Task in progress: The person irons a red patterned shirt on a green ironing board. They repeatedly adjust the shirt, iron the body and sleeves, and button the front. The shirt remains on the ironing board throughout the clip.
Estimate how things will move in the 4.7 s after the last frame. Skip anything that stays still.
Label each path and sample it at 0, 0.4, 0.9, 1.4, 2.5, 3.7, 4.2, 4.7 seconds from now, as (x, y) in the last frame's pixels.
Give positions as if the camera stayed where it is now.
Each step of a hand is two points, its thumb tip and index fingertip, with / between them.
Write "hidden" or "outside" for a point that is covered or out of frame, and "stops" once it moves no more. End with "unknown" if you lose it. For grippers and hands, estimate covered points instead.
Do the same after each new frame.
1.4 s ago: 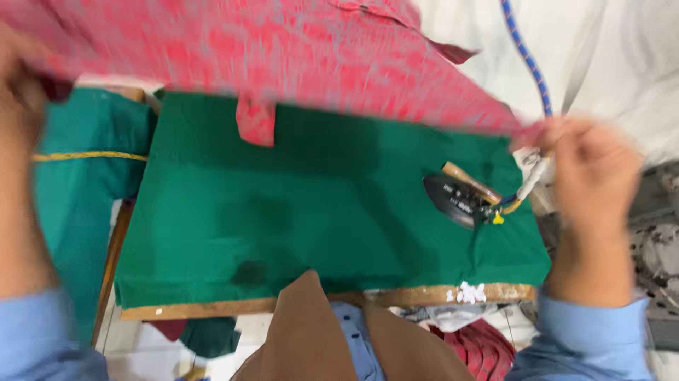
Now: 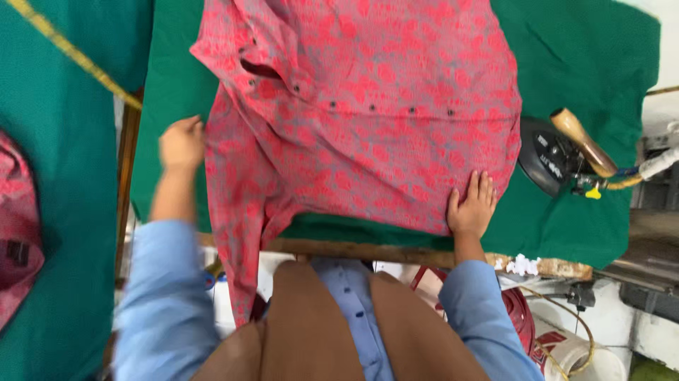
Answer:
red patterned shirt: (361, 111) (328, 112) (320, 113) (345, 144) (375, 139) (375, 139) (346, 126) (315, 127)
black iron with wooden handle: (560, 156) (560, 156) (560, 156) (560, 156) (556, 145) (389, 175) (410, 162) (315, 198)
left hand: (200, 122)/(196, 115) (172, 140)/(139, 127) (204, 161)/(181, 139) (323, 233)/(313, 232) (326, 223)/(331, 223) (361, 237)/(363, 244) (283, 207)/(285, 203) (229, 193)/(229, 204)
right hand: (454, 189)/(477, 169) (463, 199)/(485, 179) (467, 195)/(489, 176) (461, 192)/(484, 173) (558, 126)/(585, 112) (397, 157)/(394, 140) (427, 156)/(424, 130) (341, 198)/(335, 181)

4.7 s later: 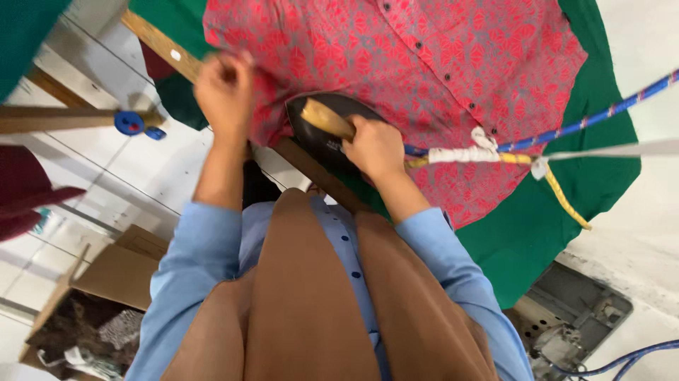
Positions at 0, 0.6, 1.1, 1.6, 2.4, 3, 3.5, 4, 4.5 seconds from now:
red patterned shirt: (408, 69) (400, 31) (415, 35) (424, 66) (401, 70) (401, 70) (401, 70) (411, 68) (386, 72)
black iron with wooden handle: (334, 129) (334, 98) (243, 30) (354, 64) (370, 77) (496, 207) (411, 231) (508, 200) (581, 201)
left hand: (251, 63)/(241, 73) (230, 18)/(221, 20) (217, 119)/(211, 109) outside (304, 49)/outside (297, 19)/outside (491, 187)/(498, 189) (546, 157)/(556, 156) (362, 144)/(370, 115)
right hand: (349, 145)/(353, 126) (359, 109)/(353, 83) (268, 40)/(267, 13) (377, 80)/(386, 66) (386, 93)/(397, 82) (501, 212)/(511, 209) (386, 232)/(388, 216) (499, 204)/(502, 194) (454, 194)/(484, 181)

